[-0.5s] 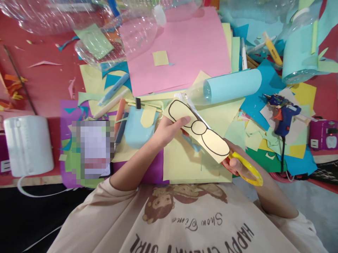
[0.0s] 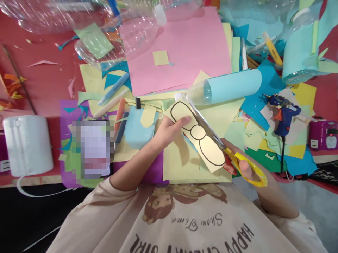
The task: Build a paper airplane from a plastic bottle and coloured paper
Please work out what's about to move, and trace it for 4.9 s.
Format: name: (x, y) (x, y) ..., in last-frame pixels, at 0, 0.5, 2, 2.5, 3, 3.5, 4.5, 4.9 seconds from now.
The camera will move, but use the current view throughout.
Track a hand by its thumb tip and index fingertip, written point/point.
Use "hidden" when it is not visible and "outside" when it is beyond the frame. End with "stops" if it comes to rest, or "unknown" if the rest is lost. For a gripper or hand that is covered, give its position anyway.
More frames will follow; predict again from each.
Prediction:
pale yellow paper propeller cutout: (198, 132) (199, 137) hidden (196, 139) (194, 141) (190, 141) (188, 147) (184, 145)
right hand: (246, 163)/(212, 151) (233, 162)/(214, 154) unknown

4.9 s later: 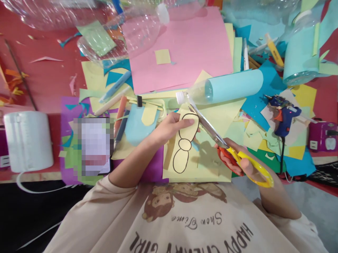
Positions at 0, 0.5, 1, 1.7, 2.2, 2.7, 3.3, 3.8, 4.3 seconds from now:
pale yellow paper propeller cutout: (185, 144) (179, 121) (171, 123) (167, 119) (168, 120) (166, 118) (166, 113) (165, 111) (164, 108)
scissors with yellow and red handles: (227, 147) (229, 141) (225, 142) (219, 143) (220, 140) (223, 141) (226, 142) stops
left hand: (195, 121)/(194, 131) (181, 108)/(187, 110) (196, 120)/(195, 120) (186, 108)/(188, 124) (187, 109)/(188, 124) (184, 107)/(187, 123) (182, 108)/(185, 122) (181, 108)/(185, 121) (182, 107)/(183, 119)
right hand: (245, 160)/(215, 148) (247, 149)/(213, 142) unknown

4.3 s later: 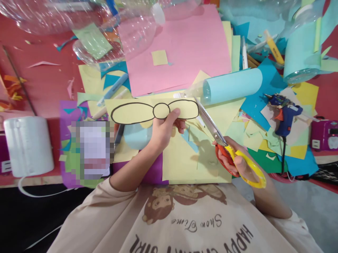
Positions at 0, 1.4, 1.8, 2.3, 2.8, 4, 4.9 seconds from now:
pale yellow paper propeller cutout: (161, 110) (160, 115) (162, 108) (164, 106) (167, 104) (169, 105) (170, 105)
left hand: (180, 109)/(181, 121) (190, 122)/(189, 131) (190, 120)/(189, 126) stops
right hand: (235, 158)/(213, 146) (243, 163)/(210, 149) (242, 163)/(212, 149) (241, 164)/(214, 150) (240, 163)/(215, 149) (239, 162)/(211, 148) (235, 161)/(211, 149)

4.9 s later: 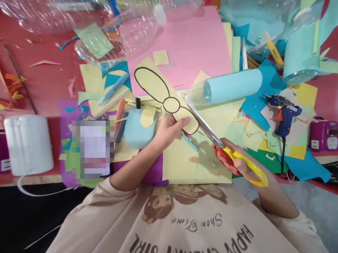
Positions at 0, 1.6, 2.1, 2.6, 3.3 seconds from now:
pale yellow paper propeller cutout: (171, 105) hidden (176, 103) (182, 107) (183, 107)
right hand: (236, 160)/(211, 148) (221, 159)/(213, 149) unknown

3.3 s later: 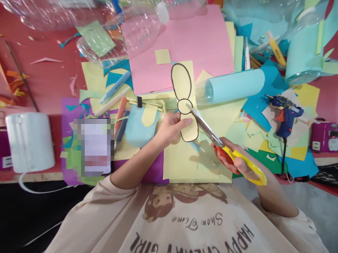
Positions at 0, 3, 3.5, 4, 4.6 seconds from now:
pale yellow paper propeller cutout: (185, 106) (187, 118) (187, 117) (188, 115) (188, 114)
left hand: (194, 121)/(190, 126) (201, 123)/(195, 135) (201, 123)/(194, 134) (199, 122)/(193, 134) (195, 119)/(191, 134)

